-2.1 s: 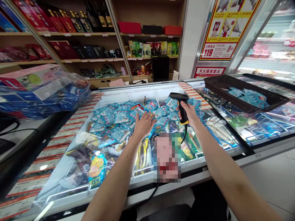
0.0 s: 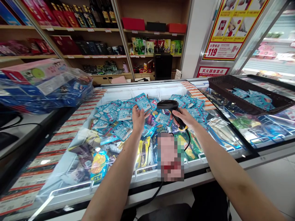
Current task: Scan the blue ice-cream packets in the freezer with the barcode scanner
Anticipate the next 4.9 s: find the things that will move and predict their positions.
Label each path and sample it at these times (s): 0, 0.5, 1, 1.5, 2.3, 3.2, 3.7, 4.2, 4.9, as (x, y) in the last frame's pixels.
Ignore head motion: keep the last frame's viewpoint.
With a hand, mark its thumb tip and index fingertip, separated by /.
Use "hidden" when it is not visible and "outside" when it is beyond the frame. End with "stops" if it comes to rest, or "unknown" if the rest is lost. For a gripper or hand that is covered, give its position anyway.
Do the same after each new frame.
black barcode scanner: (173, 110) (175, 109) (179, 107) (179, 107) (180, 107) (173, 112) (173, 112) (185, 103) (191, 100)
blue ice-cream packet: (143, 103) (141, 102) (144, 110) (144, 110) hidden hidden hidden hidden hidden
blue ice-cream packet: (163, 119) (163, 119) (163, 119) (164, 120) (149, 110) (146, 106) (147, 107) hidden hidden
left hand: (145, 108)/(140, 106) (142, 107)/(138, 105) (136, 111)/(127, 102) (163, 121)/(165, 115) (148, 109)/(142, 109) (145, 108)/(141, 107) (145, 108)/(141, 107) unknown
right hand: (173, 112)/(173, 118) (175, 110)/(174, 114) (179, 107)/(178, 113) (179, 107)/(177, 110) (179, 107)/(177, 111) (175, 114)/(174, 117) (174, 114)/(173, 119) (186, 101)/(182, 105) (193, 97)/(189, 100)

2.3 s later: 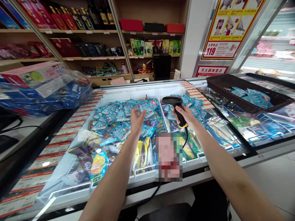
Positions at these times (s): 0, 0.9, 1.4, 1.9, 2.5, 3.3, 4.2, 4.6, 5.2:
black barcode scanner: (177, 107) (170, 112) (170, 112) (182, 103) (188, 100) (190, 98) (180, 105) (174, 110) (178, 105)
blue ice-cream packet: hidden hidden hidden hidden hidden (174, 104) (147, 106) (146, 106) (143, 105)
right hand: (176, 107)/(175, 111) (172, 114)/(172, 117) (171, 114)/(171, 119) (183, 101)/(180, 105) (190, 97)/(187, 99) (192, 95)/(187, 99) (180, 103)/(178, 110) (175, 110)/(174, 116) (178, 105)/(177, 110)

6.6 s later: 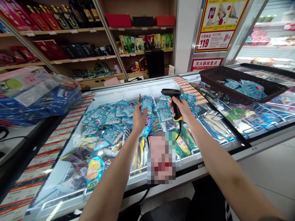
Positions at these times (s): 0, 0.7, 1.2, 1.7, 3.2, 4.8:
black barcode scanner: (174, 101) (164, 110) (162, 110) (165, 107) (174, 102) (161, 113)
blue ice-cream packet: (147, 104) (137, 105) (136, 105) (128, 103) (132, 110) hidden
blue ice-cream packet: (165, 115) (165, 115) (165, 115) (165, 115) (163, 113) (137, 109)
left hand: (147, 109)/(144, 106) (139, 109)/(137, 109) (139, 109)/(137, 109) (130, 107)/(131, 106) (168, 117)/(161, 106) (137, 112)/(129, 105)
right hand: (172, 97)/(172, 103) (163, 110)/(165, 116) (162, 111)/(163, 116) (164, 107)/(166, 112) (172, 98)/(172, 105) (160, 115)/(163, 119)

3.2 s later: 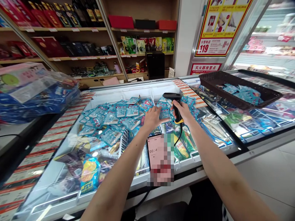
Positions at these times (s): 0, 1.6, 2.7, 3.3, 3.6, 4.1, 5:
black barcode scanner: (175, 104) (162, 114) (175, 105) (175, 104) (174, 105) (168, 108) (161, 113)
blue ice-cream packet: (164, 114) (138, 109) (132, 108) (132, 108) (132, 108) hidden hidden
blue ice-cream packet: hidden hidden (160, 109) (161, 107) (157, 109) (135, 106) (135, 105)
left hand: (168, 119)/(162, 108) (138, 112)/(130, 106) (134, 117)/(133, 111) (162, 110)/(155, 109) (156, 113)/(152, 109) (137, 112)/(131, 116) (139, 112)/(134, 112)
right hand: (173, 101)/(173, 107) (161, 117)/(163, 121) (172, 102)/(173, 106) (172, 101)/(174, 108) (170, 102)/(173, 109) (166, 108)/(168, 113) (160, 115)/(162, 118)

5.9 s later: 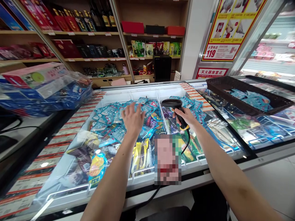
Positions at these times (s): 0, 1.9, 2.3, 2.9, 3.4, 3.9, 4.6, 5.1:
black barcode scanner: (176, 109) hidden (176, 106) (184, 98) (185, 95) (181, 104) (170, 112) (166, 115)
blue ice-cream packet: hidden hidden hidden hidden (159, 110) (160, 108) (140, 109) (140, 110)
left hand: (145, 113)/(142, 105) (166, 109)/(164, 105) (157, 110)/(157, 106) (143, 115)/(145, 111) (147, 117)/(147, 112) (161, 111)/(156, 108) (143, 113)/(137, 116) (143, 112)/(137, 116)

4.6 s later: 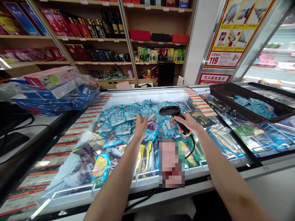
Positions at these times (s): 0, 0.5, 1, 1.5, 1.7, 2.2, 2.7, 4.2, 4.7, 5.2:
blue ice-cream packet: (147, 112) (147, 113) (146, 113) (135, 108) (122, 112) hidden hidden hidden hidden hidden
blue ice-cream packet: hidden hidden hidden hidden hidden (144, 117) (145, 118) (145, 110) (140, 106) (119, 108)
left hand: (149, 115)/(143, 118) (149, 115)/(143, 118) (149, 114)/(143, 118) (134, 112)/(130, 109) (125, 114)/(116, 108) (139, 117)/(140, 111) (156, 121)/(153, 115) (143, 113)/(140, 112) (140, 110)/(135, 108) (123, 110)/(115, 106)

